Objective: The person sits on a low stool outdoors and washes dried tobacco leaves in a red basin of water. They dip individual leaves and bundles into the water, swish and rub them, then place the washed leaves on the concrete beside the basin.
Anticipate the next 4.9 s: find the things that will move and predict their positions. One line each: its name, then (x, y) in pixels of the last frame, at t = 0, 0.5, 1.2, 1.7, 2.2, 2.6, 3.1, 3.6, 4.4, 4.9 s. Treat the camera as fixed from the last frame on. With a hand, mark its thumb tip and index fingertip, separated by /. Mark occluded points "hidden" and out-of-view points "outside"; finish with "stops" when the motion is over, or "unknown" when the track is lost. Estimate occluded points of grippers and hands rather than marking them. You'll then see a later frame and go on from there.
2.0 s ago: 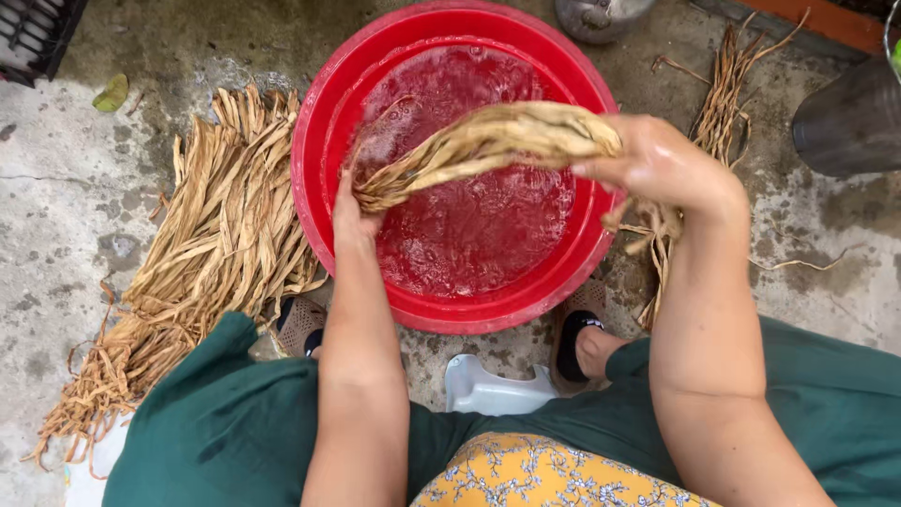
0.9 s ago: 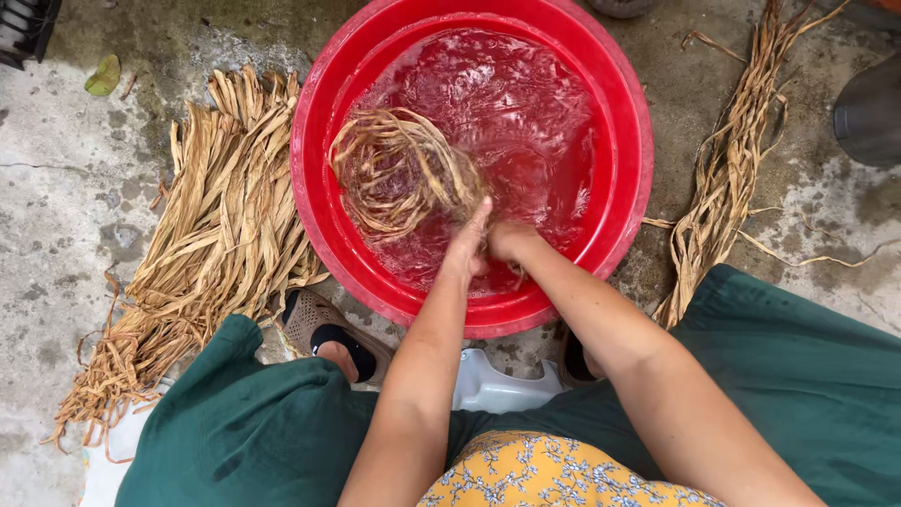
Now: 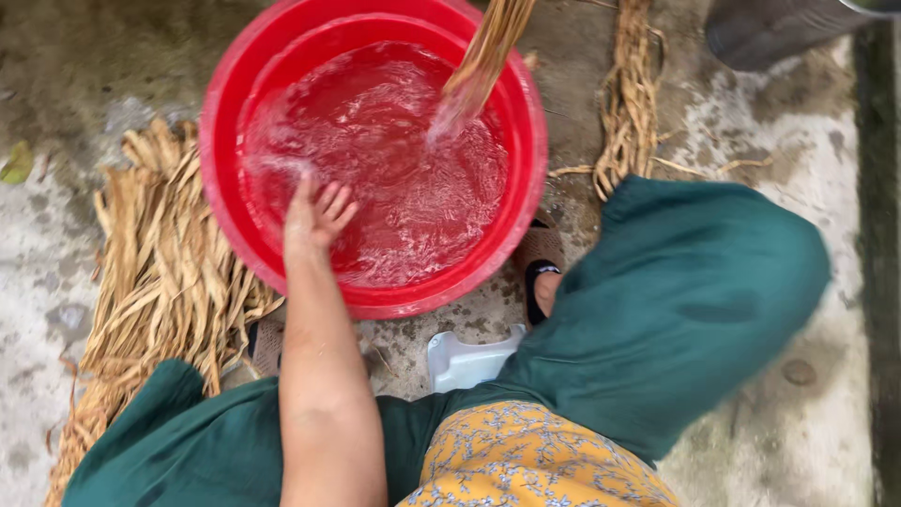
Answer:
bundle of dried tobacco leaves: (490, 49) (754, 109) (623, 138) hidden hidden hidden hidden hidden hidden hidden
bundle of dried tobacco leaves: hidden hidden hidden hidden hidden (211, 253) (148, 240) outside (232, 173) (355, 149)
left hand: (300, 173)/(315, 181) (298, 207)/(302, 204) (304, 220)/(304, 219) (157, 211)/(148, 203) (258, 293)/(178, 287) (234, 295)/(199, 294) (174, 279)/(134, 273) (38, 266)/(10, 259) unknown
right hand: (644, 28)/(656, 29) (700, 99)/(720, 112) (612, 246)/(646, 225) (647, 95)/(651, 51) (626, 76)/(609, 48) (612, 70)/(590, 40) (587, 87)/(566, 57) (567, 90)/(548, 53) (605, 111)/(592, 64) (478, 153)/(474, 134)

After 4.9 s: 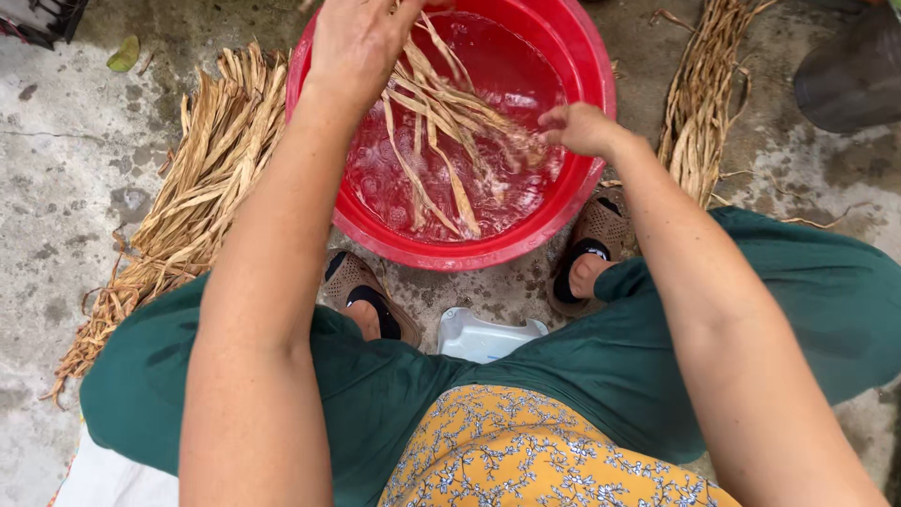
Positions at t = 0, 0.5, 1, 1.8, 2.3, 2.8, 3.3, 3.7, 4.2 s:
bundle of dried tobacco leaves: (429, 99) (421, 86) (429, 103) (426, 106) (419, 108) (415, 112) (417, 112) (417, 110) (428, 91)
left hand: (377, 19)/outside (443, 175)/(413, 180) (451, 164)/(451, 167) (428, 148)/(409, 147) (438, 164)/(432, 168) (439, 171)/(431, 176) (440, 167)/(431, 174) (452, 166)/(447, 171) (563, 141)/(556, 146)
right hand: (541, 139)/(541, 122) (491, 116)/(516, 87) (469, 153)/(481, 153) (461, 163)/(460, 159) (456, 168)/(452, 159) (452, 174)/(448, 166) (447, 183)/(448, 165) (449, 181)/(455, 159) (507, 134)/(492, 141)

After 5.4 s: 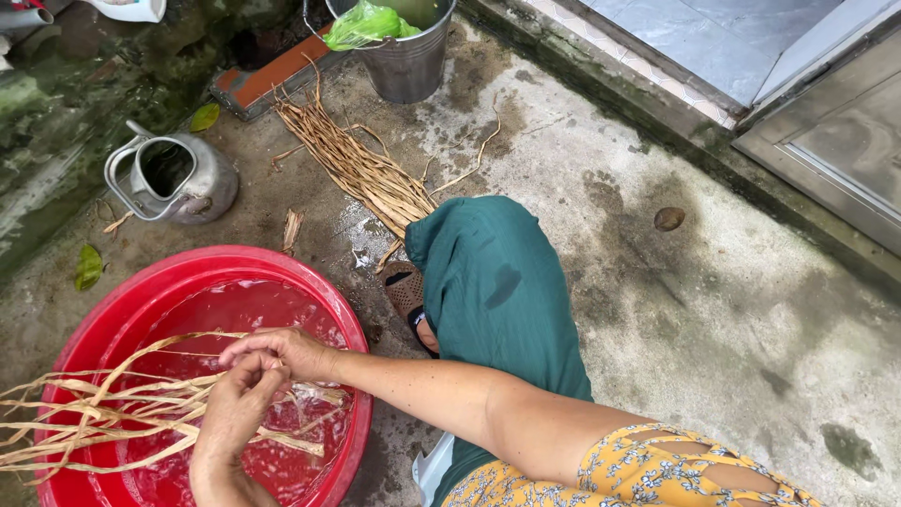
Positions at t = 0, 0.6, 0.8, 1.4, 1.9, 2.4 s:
bundle of dried tobacco leaves: (155, 406) (146, 411) (141, 416) (177, 417) stops
thin dried leaf strand: (176, 339) (188, 357) (167, 336) (192, 339) (246, 369) hidden
left hand: (280, 368)/(284, 373) (231, 376)/(216, 360) (212, 390)/(201, 386) (195, 395)/(191, 379) (218, 407)/(215, 401) outside
right hand: (252, 375)/(227, 360) (211, 381)/(202, 379) (195, 397)/(184, 397) (240, 299)/(235, 320) (242, 383)/(232, 386) (292, 333)/(282, 328)

